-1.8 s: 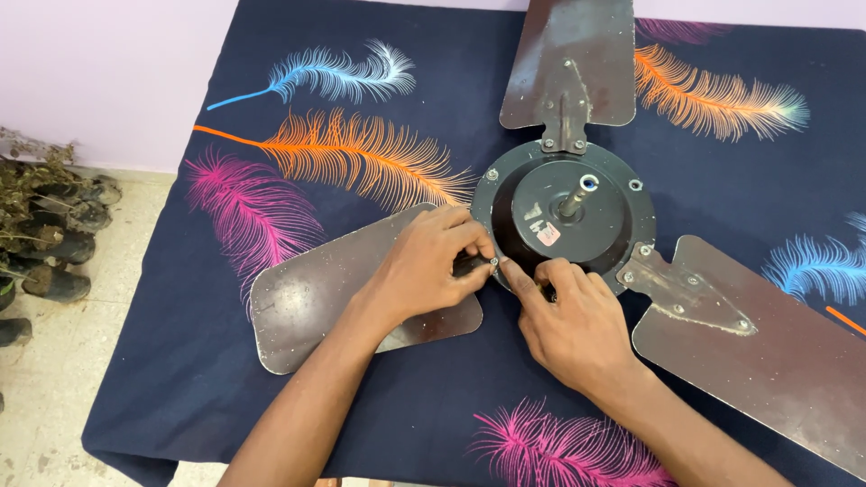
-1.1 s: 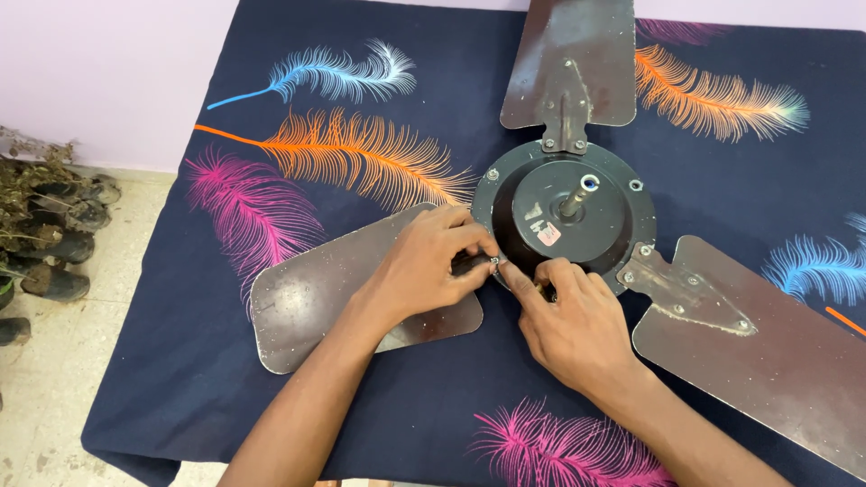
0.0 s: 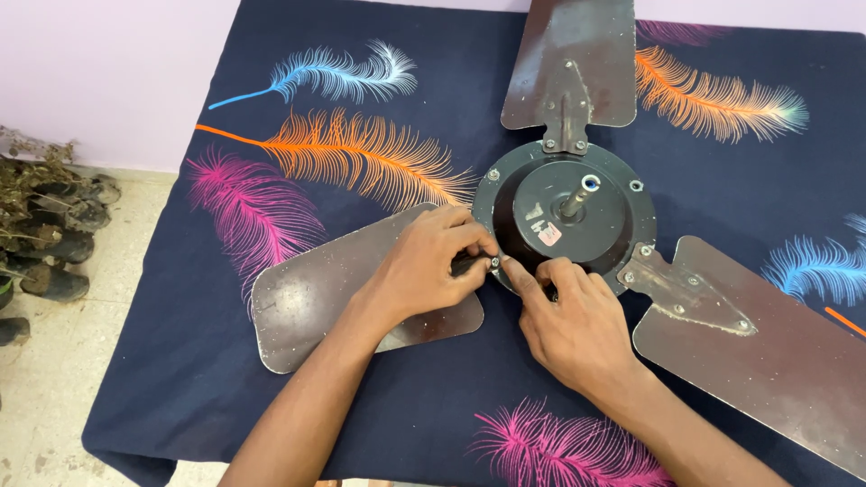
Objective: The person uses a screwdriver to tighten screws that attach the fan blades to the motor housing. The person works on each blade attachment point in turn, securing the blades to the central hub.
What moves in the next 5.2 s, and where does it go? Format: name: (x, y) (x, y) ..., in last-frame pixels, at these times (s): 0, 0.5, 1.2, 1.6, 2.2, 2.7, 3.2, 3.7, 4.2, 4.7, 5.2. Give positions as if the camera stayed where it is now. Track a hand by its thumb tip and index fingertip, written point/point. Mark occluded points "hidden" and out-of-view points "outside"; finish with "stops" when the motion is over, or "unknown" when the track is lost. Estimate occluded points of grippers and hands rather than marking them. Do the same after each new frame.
small silver screw: (495, 262) (496, 262) (496, 260) (496, 260) (497, 261) (495, 261) (495, 262) (514, 311) (534, 359) stops
yellow-handled screwdriver: hidden hidden hidden hidden hidden hidden hidden hidden (608, 387) (608, 364) (609, 334)
left hand: (484, 264)/(486, 249) (485, 269)/(481, 255) (484, 267)/(484, 254) (484, 269)/(491, 250) (488, 270)/(484, 254) (488, 270)/(488, 253) (489, 271)/(480, 253) (505, 320)/(505, 307) (527, 348)/(526, 328) (481, 252)/(479, 235) (474, 245)/(474, 230)
right hand: (527, 307)/(508, 257) (530, 306)/(501, 258) (530, 306)/(503, 256) (527, 307)/(504, 260) (530, 307)/(501, 257) (530, 305)/(507, 256) (527, 305)/(510, 255) (542, 292)/(531, 249) (603, 317)/(595, 289) (671, 409)/(668, 381) (615, 289)/(628, 256)

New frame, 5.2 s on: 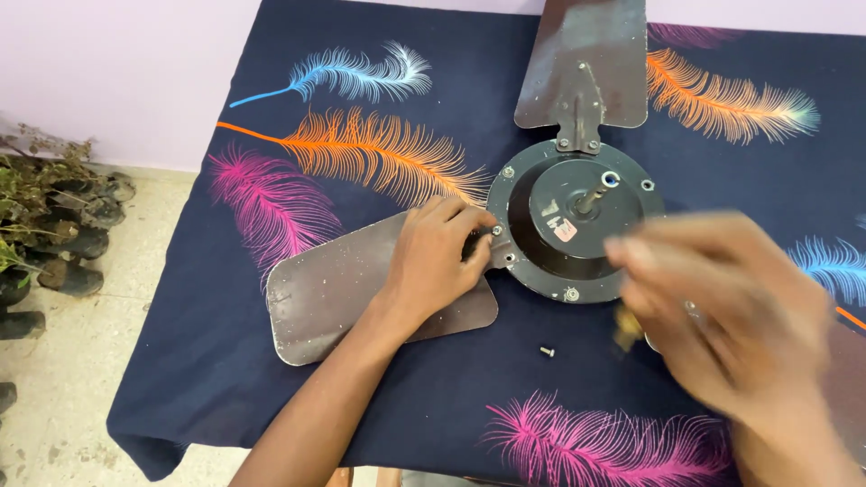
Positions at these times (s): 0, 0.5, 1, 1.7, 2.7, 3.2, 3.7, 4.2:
yellow-handled screwdriver: (628, 325) (523, 202) (528, 200) (520, 202) (524, 198) stops
right hand: (633, 281)/(648, 247) (517, 190)/(531, 162) (508, 193)/(541, 162) (497, 203)/(515, 166) (505, 196)/(523, 157) (510, 186)/(536, 146) (509, 184)/(538, 148) (505, 190)/(530, 154)

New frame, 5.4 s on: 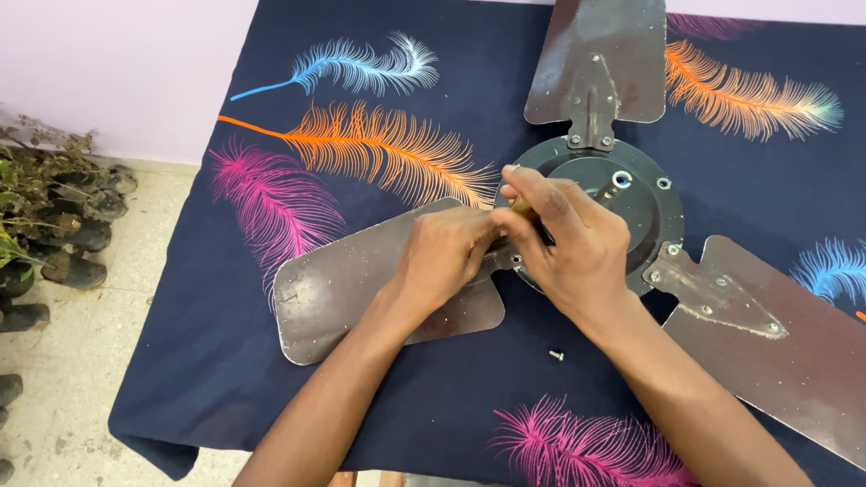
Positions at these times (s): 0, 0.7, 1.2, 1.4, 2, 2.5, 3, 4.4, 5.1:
yellow-handled screwdriver: (521, 204) (520, 200) (515, 203) (518, 205) (524, 210) (561, 263) (551, 246) stops
left hand: (497, 227)/(498, 228) (500, 228)/(502, 225) (489, 229)/(503, 209) (493, 231)/(507, 213) (497, 236)/(500, 219) (497, 236)/(497, 224) stops
right hand: (498, 208)/(516, 166) (502, 203)/(510, 165) (507, 209)/(505, 177) (511, 208)/(513, 176) (512, 209)/(512, 174) (571, 212)/(551, 187) (534, 269)/(517, 227) stops

